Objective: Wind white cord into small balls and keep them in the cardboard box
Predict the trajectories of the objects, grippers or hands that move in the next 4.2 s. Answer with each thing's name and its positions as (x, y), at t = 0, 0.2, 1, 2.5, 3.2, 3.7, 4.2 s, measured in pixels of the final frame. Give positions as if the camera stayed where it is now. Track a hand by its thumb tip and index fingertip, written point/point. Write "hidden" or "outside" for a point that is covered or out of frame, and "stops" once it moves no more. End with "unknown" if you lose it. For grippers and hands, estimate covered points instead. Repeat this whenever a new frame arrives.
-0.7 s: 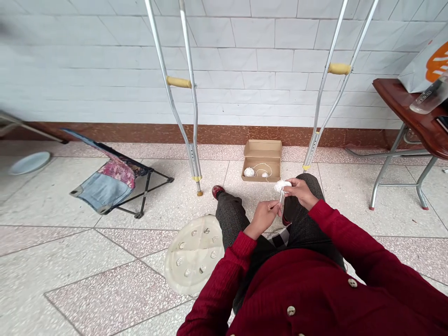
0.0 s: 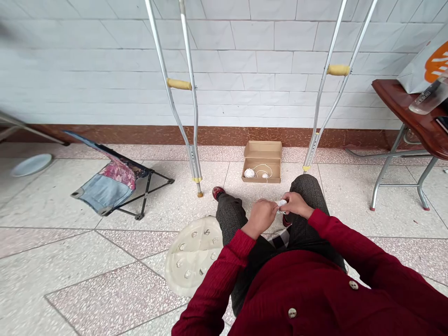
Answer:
white cord ball: (281, 203) (282, 188) (282, 200) (282, 214) (276, 212) (281, 190) (275, 222)
left hand: (278, 207)/(276, 214) (283, 213)/(283, 223) (277, 204)/(275, 210) (273, 203)/(269, 210) (271, 203)/(272, 208) (279, 206)/(278, 213) (274, 205)/(273, 211)
right hand: (281, 210)/(281, 204) (281, 193)/(284, 189) (282, 205)/(282, 201) (283, 216)/(284, 211) (280, 217)/(276, 205) (281, 193)/(284, 187) (279, 225)/(276, 215)

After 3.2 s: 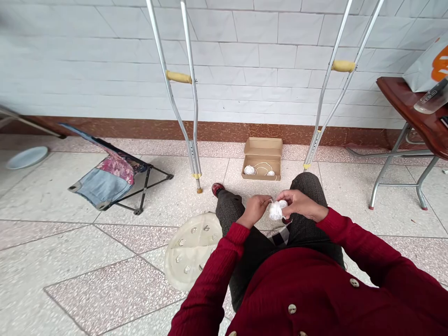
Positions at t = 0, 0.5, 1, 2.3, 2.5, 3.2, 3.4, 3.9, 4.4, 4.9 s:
white cord ball: (277, 210) (282, 188) (276, 219) (288, 163) (294, 146) (277, 155) (278, 155) (277, 164) (270, 205) (269, 207)
left hand: (271, 200)/(272, 206) (280, 204)/(279, 211) (274, 203)/(274, 208) (272, 202)/(275, 207) (265, 199)/(269, 207) (271, 171)/(271, 163) (280, 170)/(283, 178) (275, 191)/(277, 205) (259, 191)/(260, 199) (264, 187)/(263, 192)
right hand: (282, 214)/(278, 203) (283, 191)/(285, 184) (280, 222)/(277, 212) (291, 166)/(290, 155) (295, 150)/(297, 139) (282, 160)/(279, 148) (282, 160)/(279, 148) (277, 166)/(278, 160) (272, 209)/(270, 201) (272, 210)/(270, 202)

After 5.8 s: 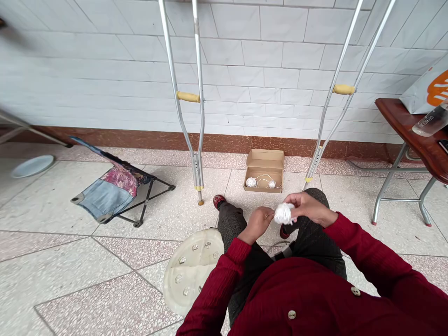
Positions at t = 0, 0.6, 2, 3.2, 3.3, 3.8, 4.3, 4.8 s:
white cord ball: (283, 214) (284, 189) (284, 201) (288, 195) (287, 190) (279, 231) (286, 191) (283, 230)
left hand: (278, 213)/(276, 220) (284, 211)/(284, 224) (279, 202)/(278, 207) (284, 214)/(283, 221) (284, 217)/(283, 226) (276, 212)/(274, 217) (275, 219)/(275, 230) (275, 214)/(273, 220)
right hand: (286, 217)/(283, 210) (285, 193)/(286, 187) (280, 209)/(280, 199) (288, 201)/(292, 195) (289, 198)/(291, 191) (280, 237)/(281, 229) (288, 196)/(290, 193) (284, 234)/(285, 227)

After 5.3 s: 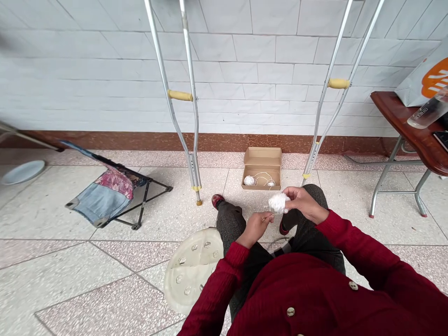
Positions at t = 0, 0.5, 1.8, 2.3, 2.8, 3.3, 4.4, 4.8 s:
white cord ball: (278, 203) (282, 206) (276, 192) (286, 200) (279, 194) (281, 210) (293, 189) (278, 229)
left hand: (274, 215)/(274, 224) (277, 212)/(276, 217) (271, 213)/(270, 221) (278, 199)/(277, 204) (275, 209)/(276, 219) (276, 201)/(274, 207) (274, 227)/(274, 239) (271, 213)/(267, 223)
right hand: (281, 208)/(281, 201) (282, 209)/(285, 203) (281, 196)/(277, 186) (281, 198)/(286, 195) (281, 199)/(282, 194) (279, 211)/(282, 205) (293, 190)/(298, 186) (280, 230)/(280, 222)

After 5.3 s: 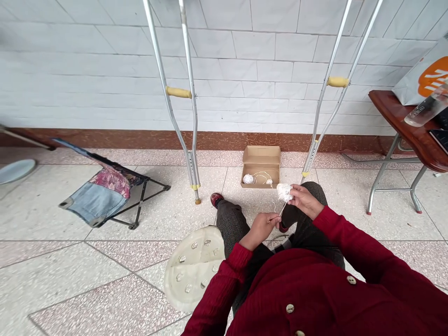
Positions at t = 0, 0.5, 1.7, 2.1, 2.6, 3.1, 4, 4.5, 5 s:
white cord ball: (284, 192) (281, 222) (281, 198) (278, 216) (281, 199) (280, 223) (277, 192) (281, 188) (281, 186)
left hand: (280, 217)/(279, 228) (275, 206)/(271, 213) (280, 209)/(279, 216) (272, 211)/(272, 219) (278, 209)/(275, 215) (274, 214)/(271, 220) (273, 203)/(271, 214) (270, 205)/(271, 218) (270, 211)/(269, 225)
right hand: (286, 194)/(288, 192) (282, 223)/(282, 216) (280, 201)/(284, 197) (283, 218)/(281, 208) (280, 203)/(284, 198) (284, 228)/(279, 220) (276, 197)/(276, 188) (279, 195)/(279, 184) (280, 192)/(280, 182)

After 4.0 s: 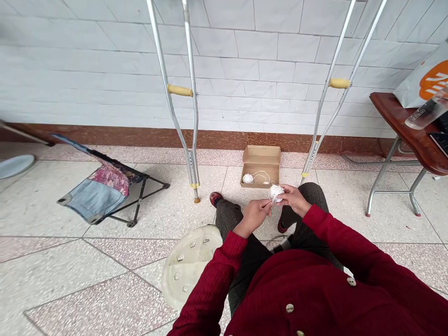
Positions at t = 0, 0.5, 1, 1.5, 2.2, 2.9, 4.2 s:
white cord ball: (277, 192) (280, 189) (280, 186) (279, 224) (282, 191) (287, 183) (302, 149)
left hand: (272, 203)/(270, 215) (269, 205)/(270, 219) (269, 211)/(268, 226) (273, 207)/(268, 215) (277, 203)/(279, 207) (271, 214)/(276, 223) (269, 218)/(272, 226)
right hand: (276, 197)/(275, 188) (278, 195)/(278, 184) (279, 192)/(280, 183) (279, 225)/(278, 218) (279, 196)/(280, 184) (284, 187)/(286, 176) (300, 153)/(301, 141)

